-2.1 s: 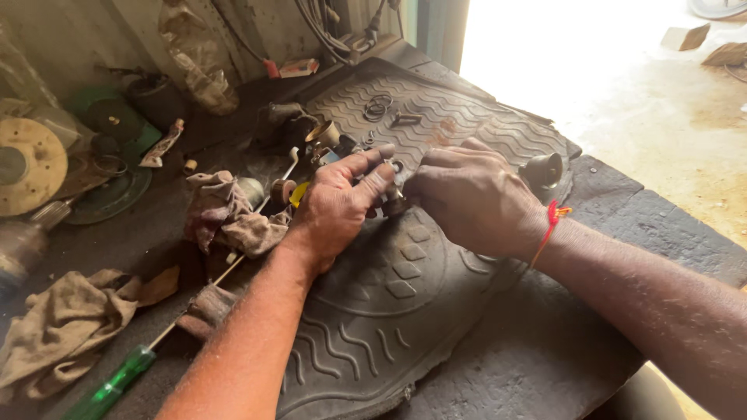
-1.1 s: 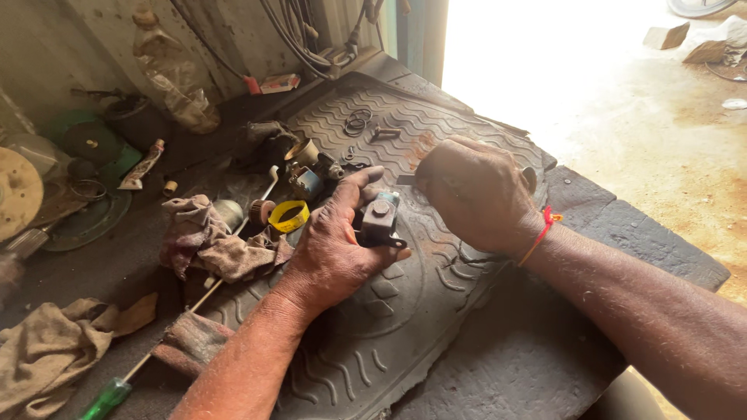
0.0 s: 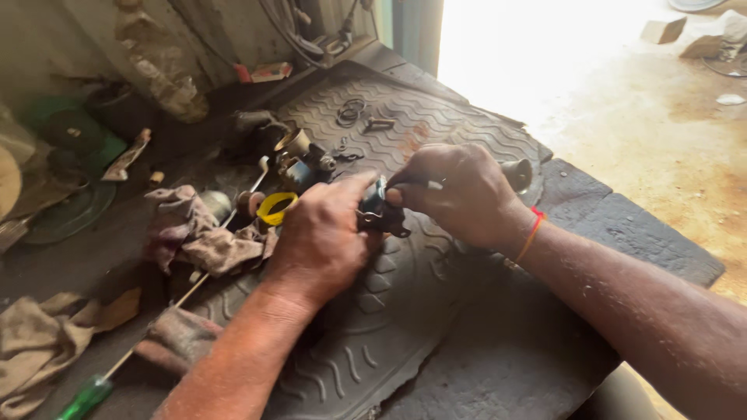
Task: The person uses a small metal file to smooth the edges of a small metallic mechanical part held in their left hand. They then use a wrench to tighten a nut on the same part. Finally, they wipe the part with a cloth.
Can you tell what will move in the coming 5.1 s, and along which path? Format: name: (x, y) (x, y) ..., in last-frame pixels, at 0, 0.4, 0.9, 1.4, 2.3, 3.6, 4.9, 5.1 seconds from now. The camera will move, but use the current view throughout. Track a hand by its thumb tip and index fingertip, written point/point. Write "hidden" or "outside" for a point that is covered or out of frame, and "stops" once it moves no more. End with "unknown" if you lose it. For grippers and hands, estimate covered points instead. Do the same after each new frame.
small metal solenoid valve with blue coil: (378, 210) (380, 214) (380, 207) (381, 208) (387, 227) (364, 203) (342, 192) (339, 182)
silver ring wrench: hidden hidden hidden hidden hidden (397, 198) (372, 212) (368, 215)
left hand: (385, 222)/(375, 172) (393, 234)/(386, 206) (383, 222)/(376, 197) (405, 241)/(377, 191) (382, 237)/(385, 203) (392, 217)/(368, 195) (367, 204)/(349, 195) (353, 204)/(358, 185)
right hand: (396, 197)/(401, 186) (395, 199)/(396, 191) (395, 191)/(395, 183) (391, 179)/(392, 176) (258, 192)/(244, 175) (482, 214)/(477, 229) (465, 180)/(473, 181) (415, 255)/(429, 252)

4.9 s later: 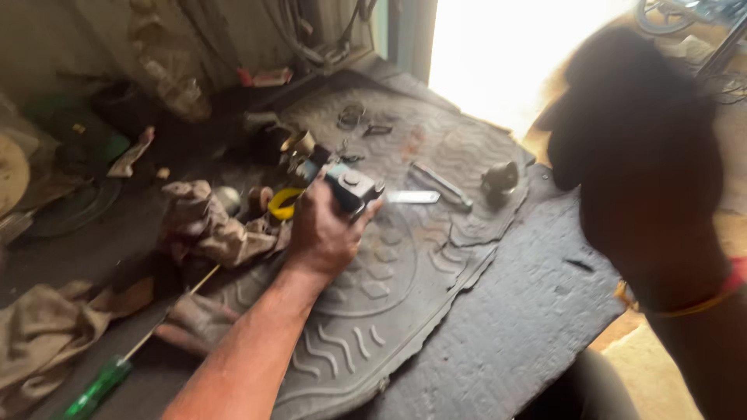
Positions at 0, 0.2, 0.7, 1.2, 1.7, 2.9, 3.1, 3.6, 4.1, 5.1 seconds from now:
small metal solenoid valve with blue coil: (354, 189) (352, 179) (368, 200) (383, 210) (384, 216) (383, 214) (384, 218) (366, 194) (376, 208) (376, 209)
silver ring wrench: (388, 205) (384, 207) (386, 159) (403, 225) stops
left hand: (377, 200)/(360, 191) (363, 201)/(369, 182) (370, 201)/(353, 177) (369, 204)/(370, 185) (369, 205)/(371, 191) (385, 205)/(373, 184) (375, 205)/(375, 193) (399, 220)/(357, 172) (391, 235)/(380, 165) (400, 242)/(387, 193)
right hand: (473, 178)/(480, 179) (426, 244)/(439, 243) (408, 188)/(422, 196) (395, 202)/(401, 196) (399, 210)/(407, 206) (397, 214)/(402, 210) (395, 210)/(409, 208) (422, 193)/(435, 197) (430, 205)/(429, 197) (423, 224)/(420, 219)

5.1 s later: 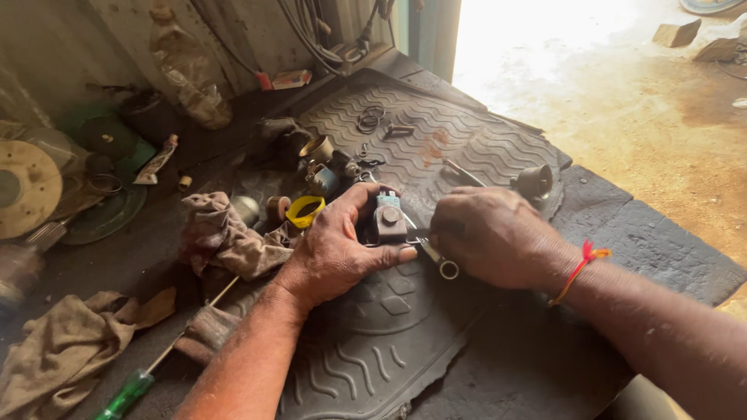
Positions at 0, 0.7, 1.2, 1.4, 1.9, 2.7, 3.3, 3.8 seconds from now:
small flat metal file blade: hidden hidden (422, 228) (424, 224) (424, 225) (418, 230) (427, 212) (418, 216)
left hand: (415, 256)/(401, 201) (421, 256)/(412, 219) (420, 262)/(418, 215) (420, 262)/(421, 220) (418, 263)/(419, 223) (418, 267)/(422, 220) (412, 270)/(415, 208) (415, 273)/(421, 207)
right hand: (441, 233)/(437, 228) (445, 232)/(448, 218) (452, 240)/(440, 227) (447, 234)/(442, 225) (448, 237)/(441, 226) (450, 236)/(442, 229) (445, 218)/(442, 210) (432, 216)/(433, 212)

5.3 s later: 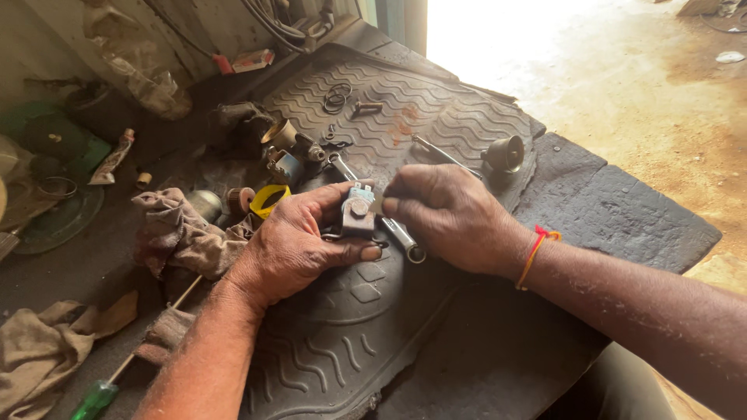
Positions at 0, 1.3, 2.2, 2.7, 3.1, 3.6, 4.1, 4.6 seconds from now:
small metal solenoid valve with blue coil: (358, 211) (361, 212) (359, 217) (361, 224) (348, 229) (327, 223) (343, 232) (365, 227)
small flat metal file blade: (377, 207) (381, 204) (383, 188) (387, 186) (393, 179) (391, 182) (390, 186) (388, 190)
left hand: (378, 257)/(383, 192) (381, 258)/(388, 195) (375, 263)/(377, 188) (366, 251)/(380, 201) (330, 235)/(357, 190) (327, 218)/(336, 186) (376, 264)/(353, 160) (385, 266)/(362, 192)
right hand: (391, 213)/(394, 220) (389, 208)/(391, 213) (397, 189)/(397, 188) (400, 188)/(402, 189) (402, 181)/(407, 185) (393, 221)/(395, 221) (408, 182)/(407, 181) (402, 191)/(399, 182)

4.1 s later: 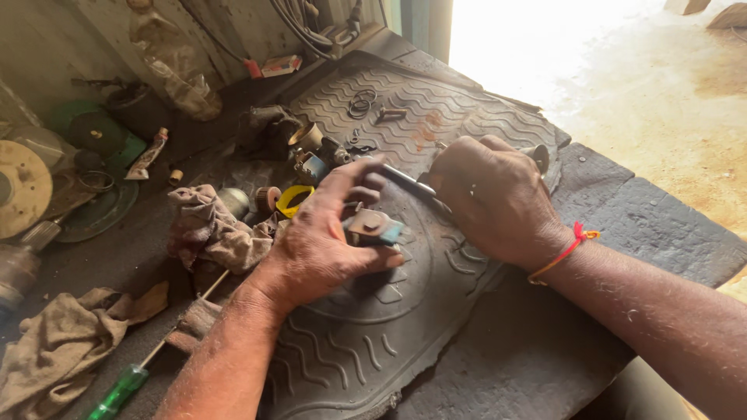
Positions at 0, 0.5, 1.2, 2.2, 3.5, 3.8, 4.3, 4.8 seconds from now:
small metal solenoid valve with blue coil: (372, 229) (394, 225) (394, 223) (394, 221) stops
small flat metal file blade: (420, 185) (419, 189) (414, 198) (415, 202) (422, 197) (420, 206) (417, 196) (421, 197)
left hand: (404, 262)/(385, 158) (412, 264)/(392, 190) (409, 254)/(399, 208) (410, 253)/(399, 210) (413, 252)/(395, 209) (409, 251)/(396, 209) (411, 249)/(397, 207) (409, 247)/(403, 208)
right hand: (440, 181)/(438, 180) (432, 191)/(429, 181) (428, 197)/(423, 191) (423, 212)/(427, 207) (438, 199)/(437, 190) (432, 207)/(436, 204) (430, 194)/(430, 194) (434, 194)/(436, 194)

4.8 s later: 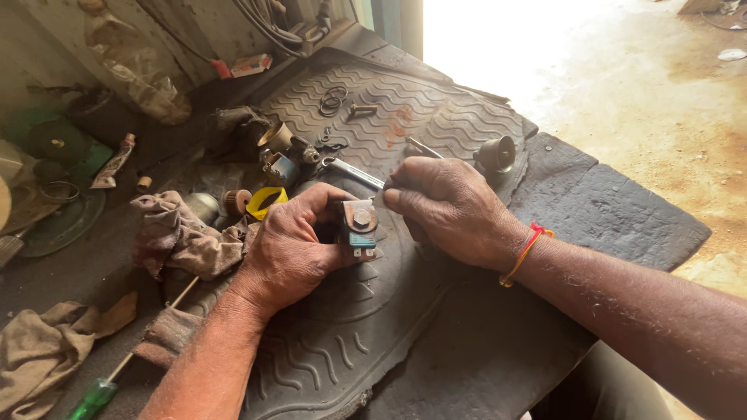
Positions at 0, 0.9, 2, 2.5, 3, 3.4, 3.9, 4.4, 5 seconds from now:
right hand: (390, 197)/(394, 196) (388, 213)/(394, 218) (384, 206)/(391, 209) (387, 200)/(391, 204) (386, 199)/(392, 203) (383, 206)/(394, 209) (386, 194)/(392, 200) stops

